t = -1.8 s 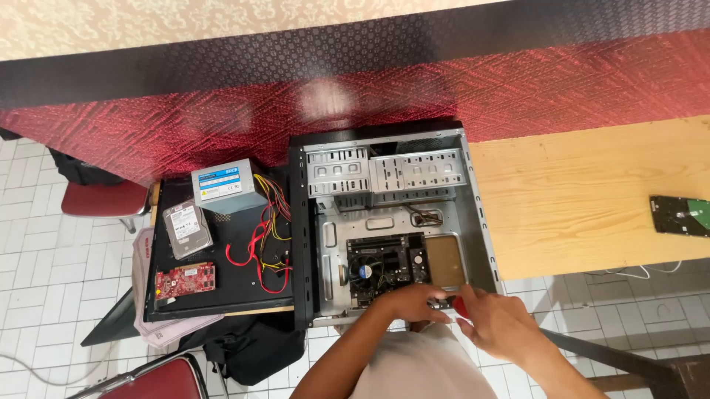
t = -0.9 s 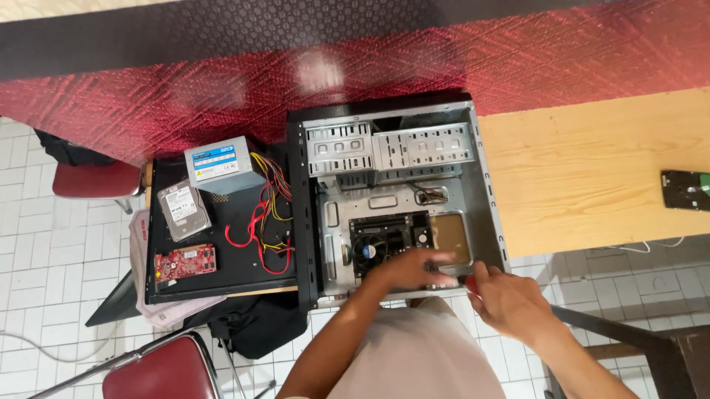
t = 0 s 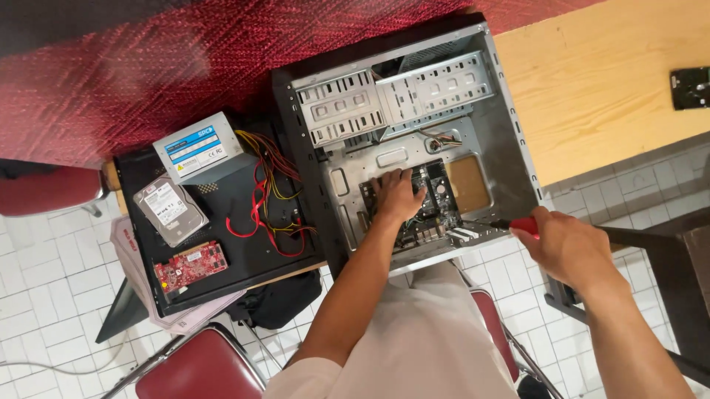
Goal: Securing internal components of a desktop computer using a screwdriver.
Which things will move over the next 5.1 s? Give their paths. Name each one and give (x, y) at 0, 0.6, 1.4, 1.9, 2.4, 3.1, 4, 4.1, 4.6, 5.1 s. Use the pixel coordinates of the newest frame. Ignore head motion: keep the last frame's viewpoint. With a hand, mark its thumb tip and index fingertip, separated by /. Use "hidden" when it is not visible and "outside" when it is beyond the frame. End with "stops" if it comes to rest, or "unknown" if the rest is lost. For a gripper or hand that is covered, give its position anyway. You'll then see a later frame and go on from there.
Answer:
left hand: (427, 188)/(410, 169) (414, 183)/(392, 167) (420, 187)/(401, 169) stops
right hand: (516, 226)/(537, 235) (510, 235)/(530, 236) (516, 236)/(528, 229) (529, 243)/(538, 231) (523, 233)/(536, 227) (518, 243)/(528, 232) (543, 249)/(536, 242) (531, 242)/(538, 239) (515, 241)/(534, 235) (528, 241)/(532, 237)

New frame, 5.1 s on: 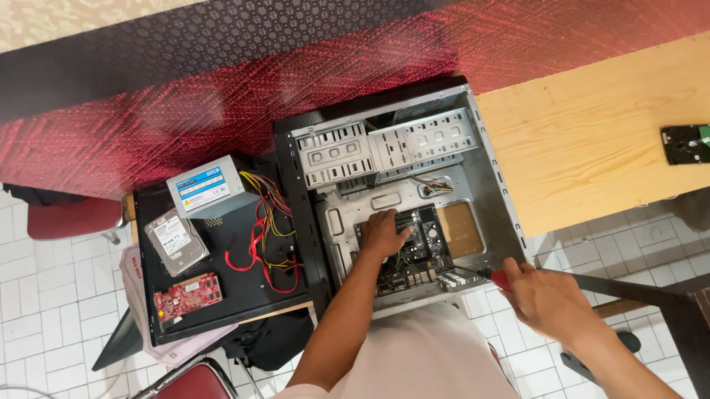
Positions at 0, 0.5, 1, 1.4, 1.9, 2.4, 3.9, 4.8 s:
right hand: (512, 288)/(517, 284) (503, 287)/(515, 283) (505, 282)/(515, 275) (527, 288)/(518, 287) (495, 289)/(512, 291) (505, 289)/(520, 296) (502, 289)/(509, 288) (503, 283)/(503, 284)

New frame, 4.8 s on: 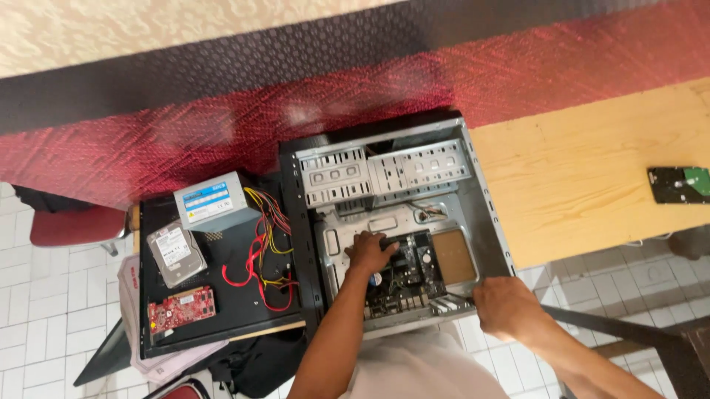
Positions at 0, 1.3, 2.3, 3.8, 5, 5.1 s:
red-handled screwdriver: (472, 298) (455, 299) (447, 301) (453, 300) (452, 300) (458, 298)
right hand: (491, 308)/(491, 309) (438, 309)/(436, 311) (421, 306)/(444, 315) (432, 306)/(452, 316) (431, 304)/(443, 313) (438, 295)/(448, 312)

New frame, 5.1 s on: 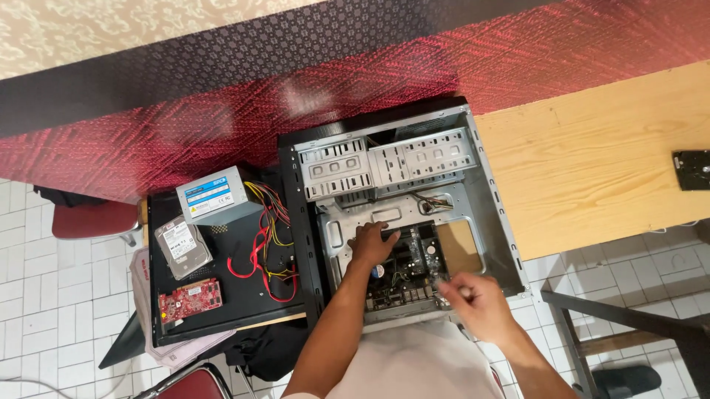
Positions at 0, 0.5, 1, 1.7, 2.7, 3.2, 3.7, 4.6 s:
right hand: (440, 288)/(451, 305) (449, 283)/(461, 299) (467, 277)/(472, 301) (473, 275)/(475, 305) (456, 307)/(480, 334) (460, 288)/(485, 323) (466, 281)/(485, 319) (460, 294)/(483, 327)

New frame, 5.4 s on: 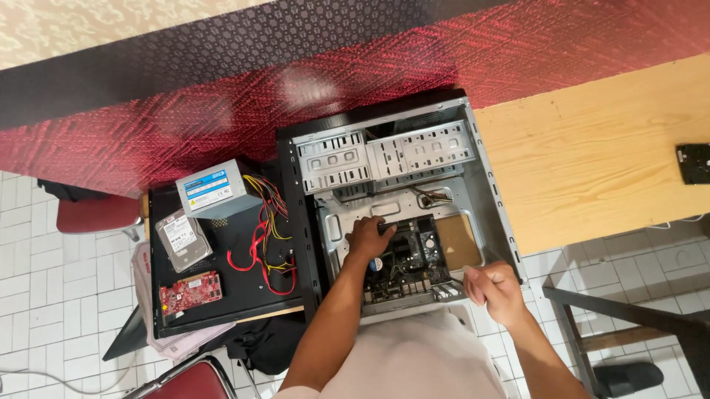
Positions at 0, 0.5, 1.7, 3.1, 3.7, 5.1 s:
right hand: (467, 269)/(482, 307) (460, 273)/(477, 310) (470, 274)/(476, 312) (485, 269)/(484, 306) (473, 268)/(478, 307) (473, 262)/(475, 298)

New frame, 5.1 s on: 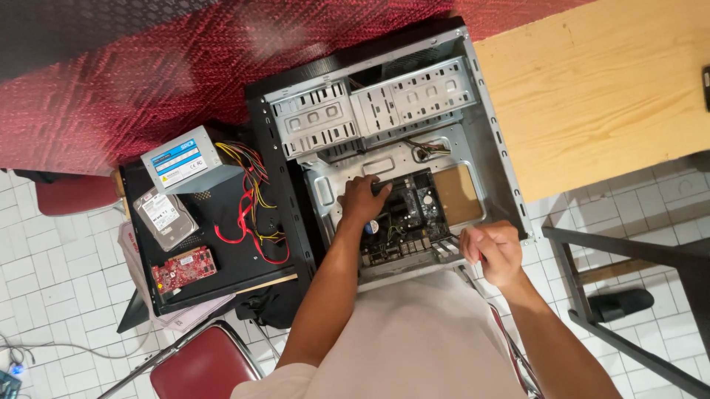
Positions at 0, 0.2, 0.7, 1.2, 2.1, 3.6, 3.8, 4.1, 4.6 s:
red-handled screwdriver: (464, 243) (464, 243) (472, 248) (476, 253) (478, 262) hidden (648, 317) (556, 267) (521, 277)
left hand: (390, 188)/(377, 182) (389, 187)/(378, 181) (388, 189)/(377, 183) (389, 188)/(376, 182) (389, 189)/(374, 183) (429, 250)/(439, 243) (423, 249)/(438, 246) (423, 246)/(439, 245) (420, 242)/(442, 241)
right hand: (470, 229)/(473, 266) (472, 228)/(472, 265) (484, 231)/(482, 269) (488, 233)/(480, 271) (491, 237)/(473, 271) (677, 331)/(670, 330) (698, 298)/(653, 306) (559, 239)/(549, 253) (511, 234)/(516, 270)

